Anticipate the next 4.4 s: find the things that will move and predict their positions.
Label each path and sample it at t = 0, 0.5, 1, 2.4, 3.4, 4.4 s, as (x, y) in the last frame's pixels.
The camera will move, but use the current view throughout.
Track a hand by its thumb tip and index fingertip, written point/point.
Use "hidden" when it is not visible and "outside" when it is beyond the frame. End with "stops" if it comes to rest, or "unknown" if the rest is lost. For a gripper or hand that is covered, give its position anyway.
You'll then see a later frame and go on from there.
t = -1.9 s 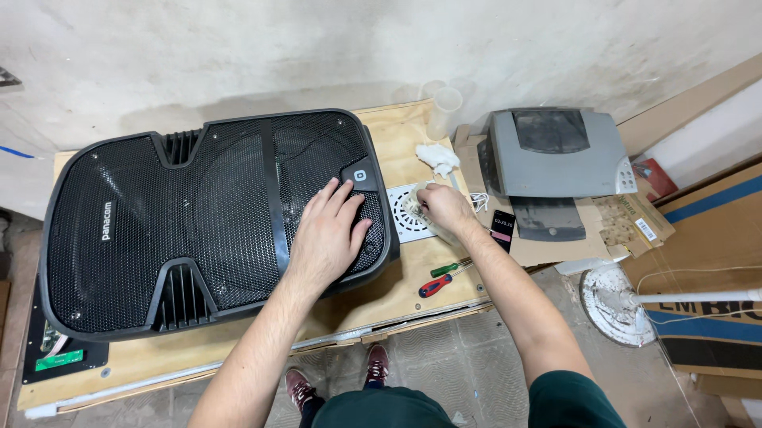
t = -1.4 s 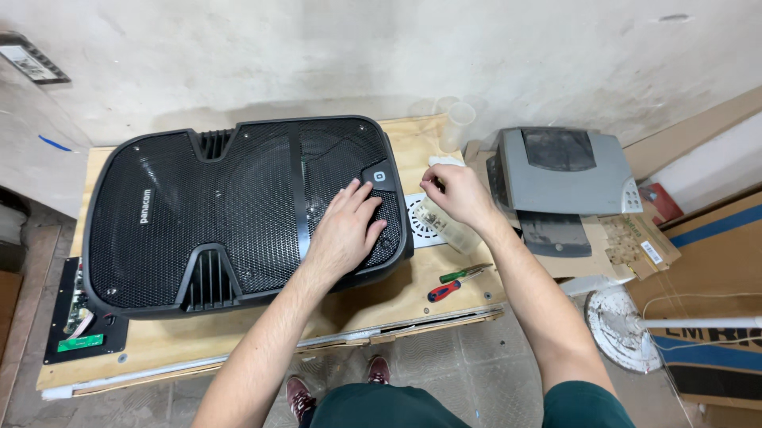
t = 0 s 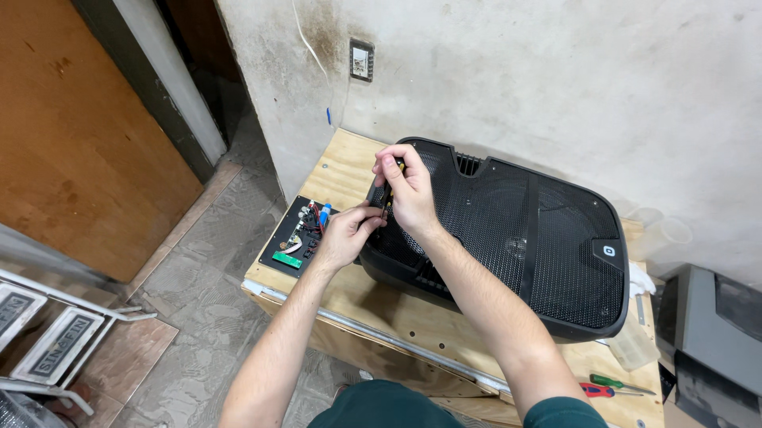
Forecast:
black and yellow screwdriver: (392, 185) (391, 190) (387, 199) (383, 201) (388, 178) (378, 189)
right hand: (388, 155)/(379, 155) (386, 160)/(377, 160) (387, 157)/(379, 184) (360, 161)/(356, 179) (363, 162)/(365, 164) (349, 173)/(354, 170)

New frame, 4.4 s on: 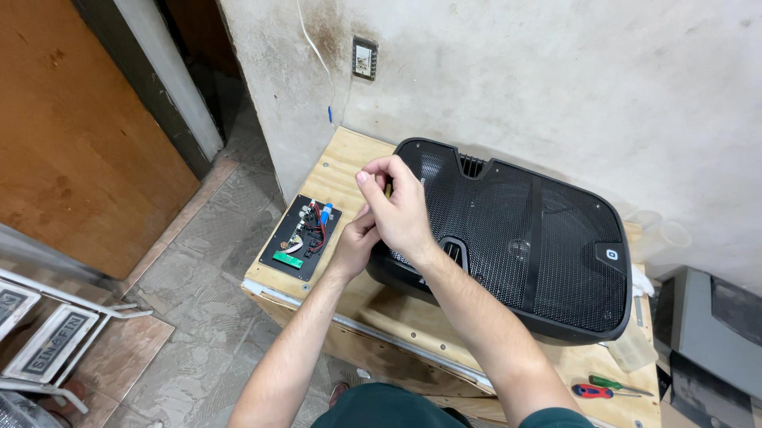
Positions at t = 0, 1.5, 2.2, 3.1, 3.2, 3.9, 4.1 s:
black and yellow screwdriver: (388, 190) (386, 205) (386, 179) (387, 204) (386, 207) (391, 210) (393, 210)
right hand: (361, 175)/(366, 171) (370, 162)/(366, 166) (361, 164)/(362, 166) (386, 211)/(386, 198) (391, 215)/(383, 203) (383, 200)/(387, 178) (376, 193)/(400, 182)

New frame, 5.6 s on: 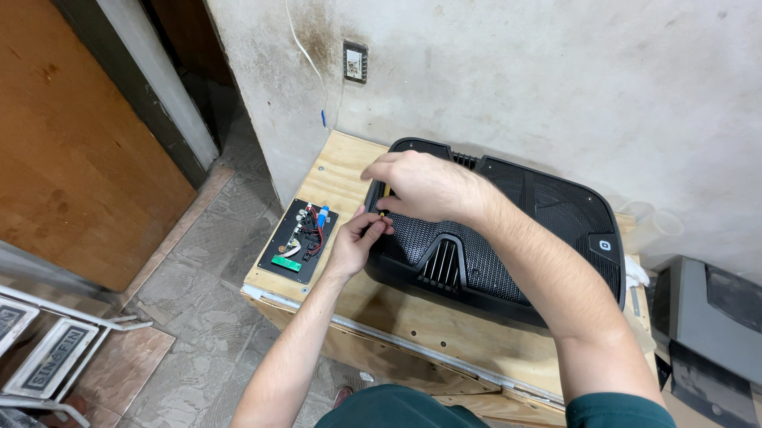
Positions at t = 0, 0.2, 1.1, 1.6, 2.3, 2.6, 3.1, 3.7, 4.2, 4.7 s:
black and yellow screwdriver: (385, 200) (384, 203) (386, 203) (392, 205) (457, 201) (535, 225) (649, 256) (596, 225) (596, 220) (610, 181)
left hand: (386, 222)/(391, 221) (386, 222)/(391, 222) (387, 221)/(390, 219) (376, 238)/(383, 222) (449, 209)/(456, 204) (539, 227)/(542, 224) (655, 287)/(657, 281) (595, 250)/(596, 248) (588, 236)/(598, 221) (613, 193)/(622, 174)
right hand: (377, 202)/(375, 186) (375, 192)/(392, 181) (380, 195)/(396, 179) (412, 196)/(406, 198) (472, 221)/(473, 212) (543, 244)/(548, 237) (665, 293)/(660, 291) (606, 310)/(602, 311) (659, 245)/(668, 232) (615, 186)/(614, 181)

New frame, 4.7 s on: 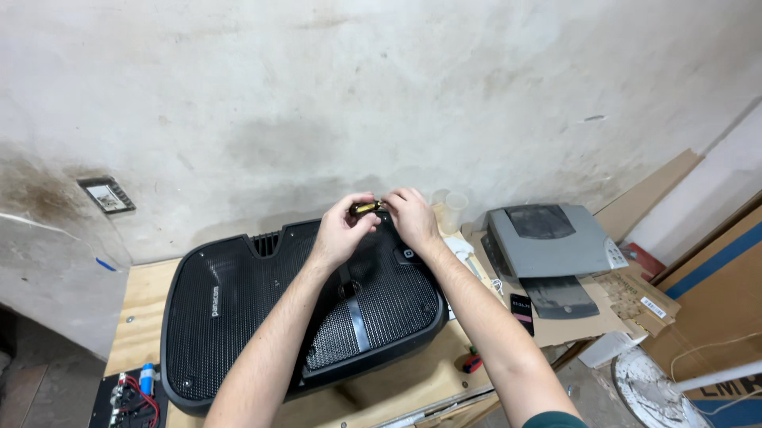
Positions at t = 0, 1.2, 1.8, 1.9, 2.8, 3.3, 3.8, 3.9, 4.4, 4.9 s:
black and yellow screwdriver: (368, 208) (386, 174) (387, 174) (389, 174) (392, 174) (388, 175) (388, 173) stops
left hand: (374, 216)/(373, 199) (391, 176)/(392, 166) (390, 174)/(393, 165) (392, 174)/(395, 164) (401, 178)/(389, 163) (404, 175)/(386, 169) (404, 170)/(391, 153) (395, 161)/(397, 153) stops

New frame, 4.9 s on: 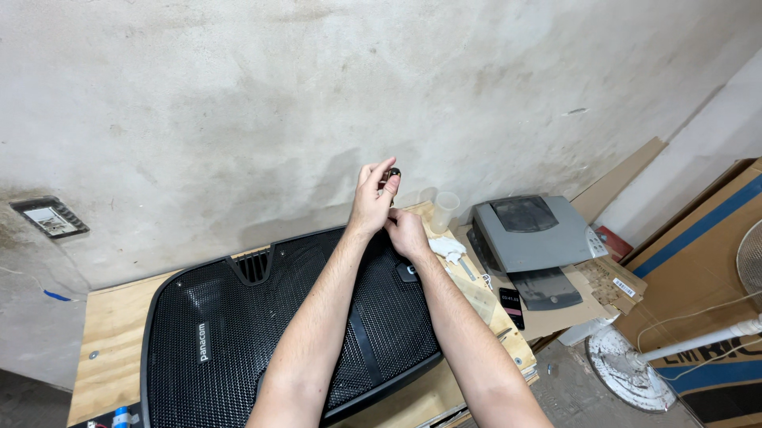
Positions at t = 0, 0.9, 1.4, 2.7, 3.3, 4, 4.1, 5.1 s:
left hand: (397, 176)/(393, 160) (404, 184)/(386, 174) (396, 180)/(393, 163) (394, 174)/(396, 162) (401, 180)/(393, 167) (398, 178)/(390, 170) (402, 180)/(385, 168) (399, 183)/(393, 164)

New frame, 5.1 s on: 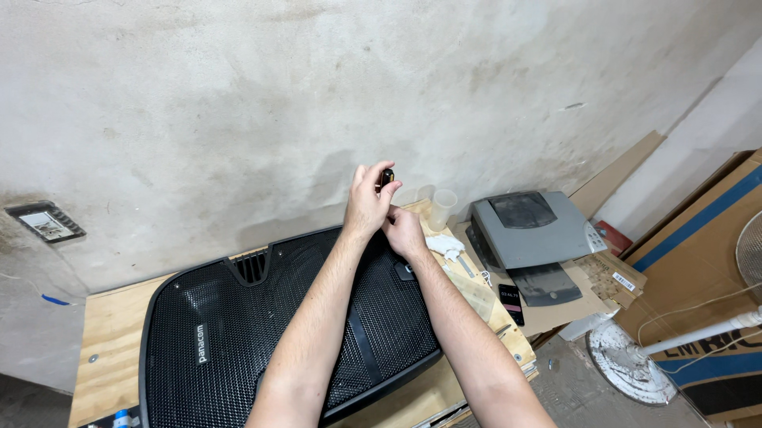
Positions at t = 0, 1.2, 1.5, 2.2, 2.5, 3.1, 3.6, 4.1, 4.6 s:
left hand: (397, 181)/(390, 162) (398, 180)/(401, 163) (402, 191)/(393, 183) (391, 217)/(389, 216) (387, 216)/(388, 215) (388, 214)/(388, 212) (386, 213)/(388, 210) (388, 214)/(385, 211) (386, 217)/(381, 217)
right hand: (378, 216)/(375, 216) (381, 218)/(378, 217) (381, 218)/(375, 217) (383, 160)/(375, 170) (385, 154)/(380, 163) (368, 154)/(375, 157) (381, 151)/(382, 160) (365, 151)/(367, 163) (358, 158)/(366, 165)

